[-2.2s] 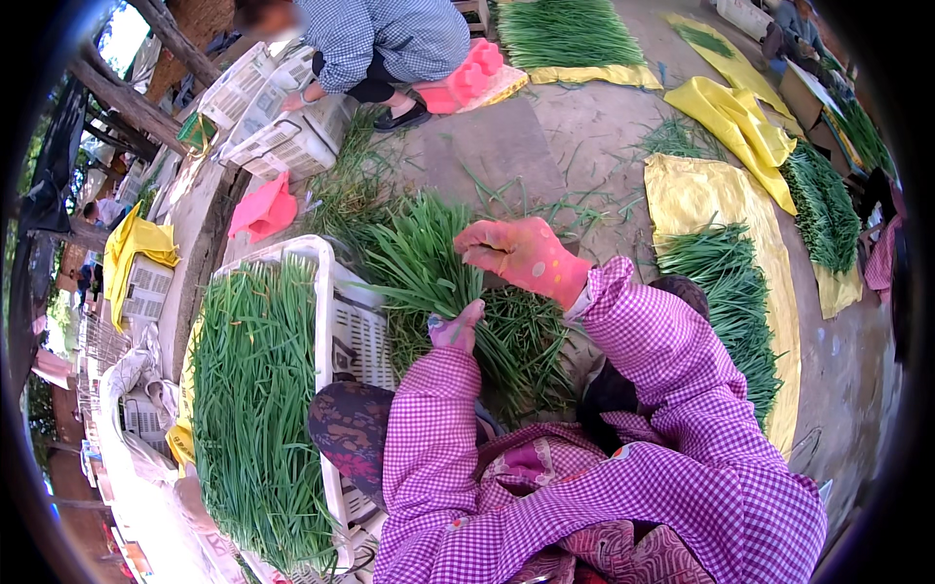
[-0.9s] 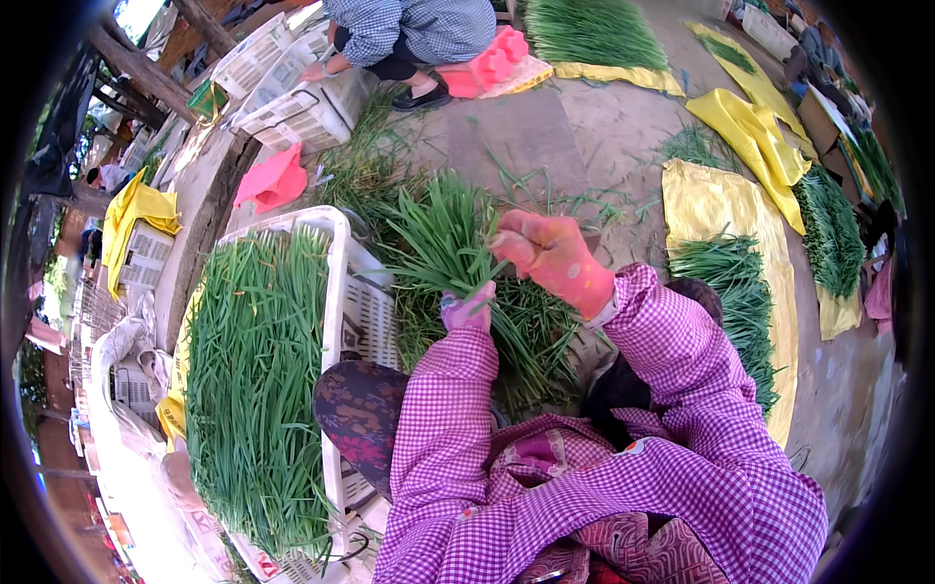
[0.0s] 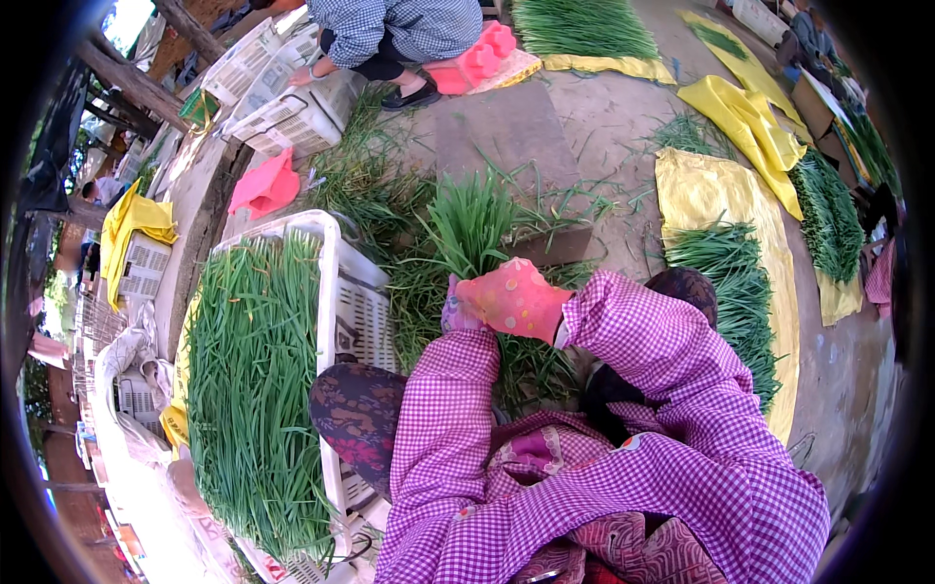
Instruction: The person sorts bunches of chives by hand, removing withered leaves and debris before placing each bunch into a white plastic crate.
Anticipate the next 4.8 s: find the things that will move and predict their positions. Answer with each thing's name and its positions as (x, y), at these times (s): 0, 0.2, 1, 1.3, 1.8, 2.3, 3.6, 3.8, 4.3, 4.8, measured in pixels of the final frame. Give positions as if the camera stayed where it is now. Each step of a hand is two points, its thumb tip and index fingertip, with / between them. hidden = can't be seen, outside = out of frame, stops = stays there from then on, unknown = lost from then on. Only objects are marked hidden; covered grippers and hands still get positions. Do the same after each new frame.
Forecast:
bunch of green chives: (470, 248) (465, 250) (486, 250) (502, 218) (479, 239) (479, 244) (474, 243) (472, 240) (475, 247) (477, 247)
right hand: (481, 307)/(479, 300) (483, 348)/(470, 346) (499, 221)/(495, 218) (509, 265)/(509, 254) (493, 252)/(490, 248) (529, 189)/(528, 167) (506, 241)/(518, 216) (501, 265)/(513, 244) (519, 194)/(530, 203) (510, 236)/(512, 225)

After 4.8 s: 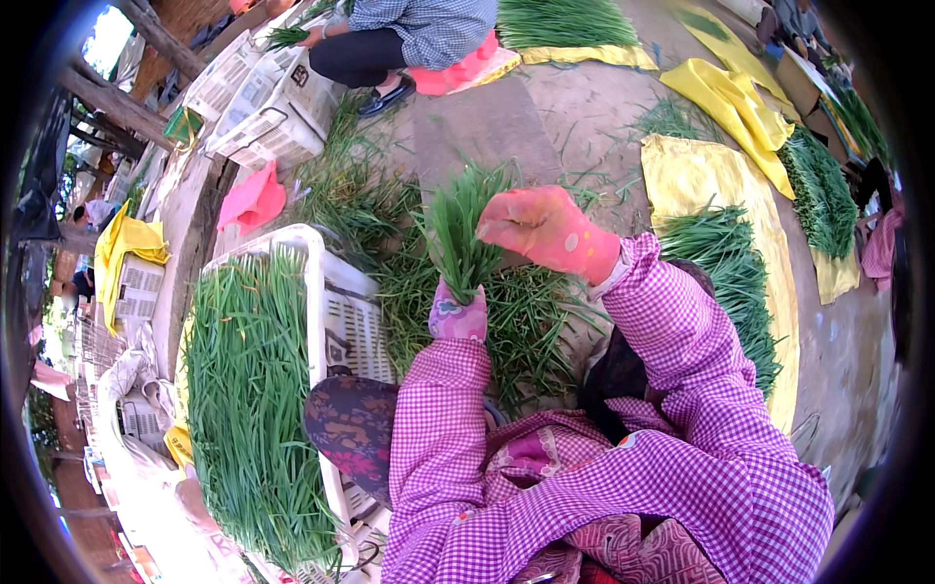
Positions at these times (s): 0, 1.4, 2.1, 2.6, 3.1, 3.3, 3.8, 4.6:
bunch of green chives: (460, 251) (467, 257) (494, 230) (392, 204) (391, 221) (379, 224) (376, 227) (372, 226)
left hand: (480, 285)/(452, 271) (496, 293)/(476, 276) (483, 268)/(459, 229) (358, 236)/(349, 168) (351, 249)/(349, 184) (344, 253)/(336, 191) stops
right hand: (487, 241)/(489, 229) (503, 235)/(492, 217) (573, 116)/(558, 110) (536, 151)/(523, 153) (490, 199)/(488, 205) (533, 149)/(521, 167) (494, 219)/(487, 225) (536, 146)/(526, 170)

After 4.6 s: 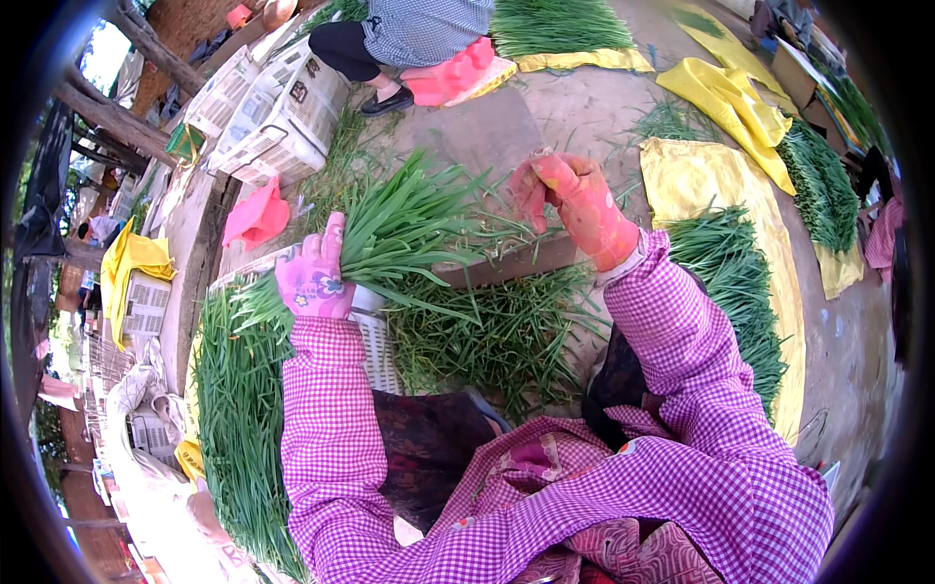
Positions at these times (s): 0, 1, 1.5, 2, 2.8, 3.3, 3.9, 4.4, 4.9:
bunch of green chives: (374, 245) (381, 251) (385, 252) (386, 255) (408, 266) (404, 267) (395, 269) (408, 268) (417, 280)
left hand: (342, 268)/(337, 213) (344, 250)/(339, 212) (347, 252)/(344, 211) (354, 249)/(348, 212) (373, 256)/(378, 215) (371, 260)/(375, 217) (359, 263)/(367, 219) (367, 276)/(384, 223) (387, 280)/(408, 231)
right hand: (530, 165)/(522, 189) (538, 154)/(531, 164) (494, 218)/(488, 226) (492, 226)/(494, 229) (517, 159)/(512, 173) (486, 222)/(481, 209) (493, 260)/(499, 252) (525, 188)/(519, 189) (474, 250)/(481, 231)

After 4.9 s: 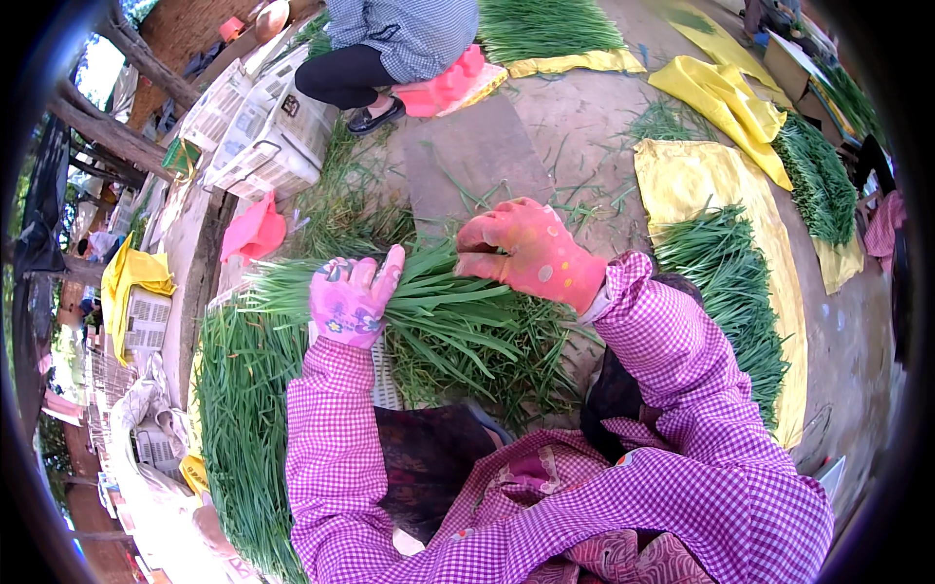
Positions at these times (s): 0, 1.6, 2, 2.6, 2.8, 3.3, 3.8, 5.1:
bunch of green chives: (409, 298) (413, 303) (421, 295) (412, 295) (393, 284) (375, 275) (393, 276) (362, 237)
left hand: (379, 298)/(398, 249) (392, 299)/(416, 249) (393, 278)/(409, 251) (373, 279)/(393, 248) (348, 278)/(364, 240) (339, 283)/(345, 237) (353, 289)/(370, 238) (406, 240)/(412, 233)
right hand: (462, 268)/(470, 248) (449, 306)/(451, 289) (495, 200)/(485, 188) (519, 164)/(512, 165) (514, 212)/(511, 216) (514, 180)/(507, 190) (467, 256)/(472, 243) (442, 312)/(436, 219)

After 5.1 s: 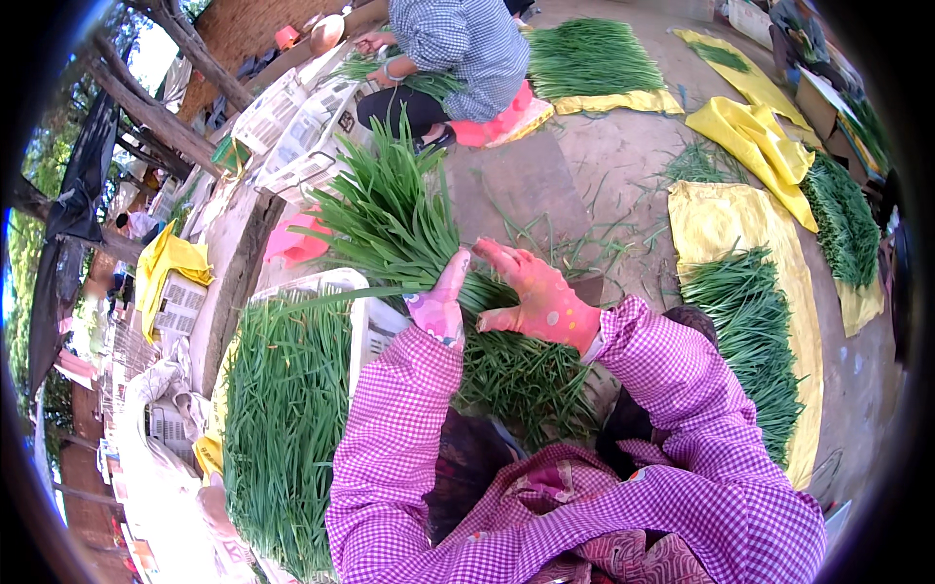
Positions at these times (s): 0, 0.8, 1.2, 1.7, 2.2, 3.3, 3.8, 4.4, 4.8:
bunch of green chives: (416, 251) (483, 221) (552, 196) (574, 187) (555, 196) (507, 206) (460, 232) (490, 243) (480, 242)
left hand: (457, 257)/(461, 252) (476, 245)/(464, 213) (482, 260)/(479, 242) (490, 248)/(493, 234) (511, 247)/(521, 233) (519, 311)/(516, 295) (459, 310)/(445, 290) (472, 320)/(464, 302) (474, 319)/(469, 306)
right hand: (482, 324)/(485, 241) (491, 295)/(499, 247) (542, 221)/(538, 207) (578, 203)/(544, 194) (557, 221)/(537, 211) (501, 250)/(493, 230) (546, 204)/(536, 210) (564, 187)/(566, 176) (551, 192)/(542, 195)

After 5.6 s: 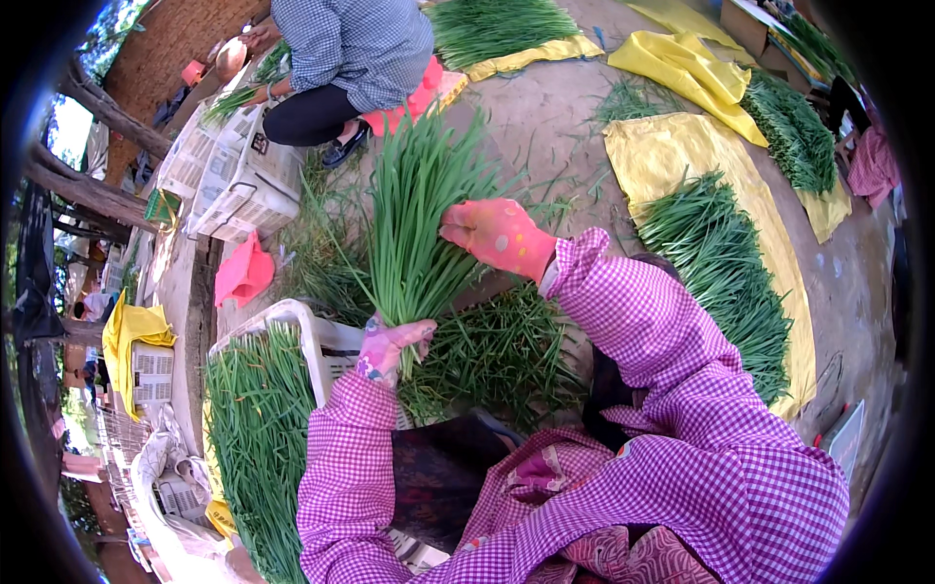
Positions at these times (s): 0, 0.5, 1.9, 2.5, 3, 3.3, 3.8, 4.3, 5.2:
bunch of green chives: (415, 245) (417, 237) (409, 266) (423, 276) (380, 256) (481, 226) (640, 177) (696, 207) (692, 213)
left hand: (423, 319)/(429, 321) (424, 320)/(404, 292) (309, 317)/(319, 271) (317, 311)/(334, 272) (345, 329)/(319, 268) (384, 291)/(407, 279) (514, 292)/(494, 242) (456, 328)/(453, 302) (467, 333)/(471, 304)
right hand: (447, 235)/(449, 226) (466, 208)/(466, 196) (509, 136)/(506, 138) (491, 161)/(488, 161) (428, 254)/(414, 170) (414, 328)/(374, 319) (567, 214)/(544, 197) (678, 235)/(660, 209) (656, 258)/(657, 223)

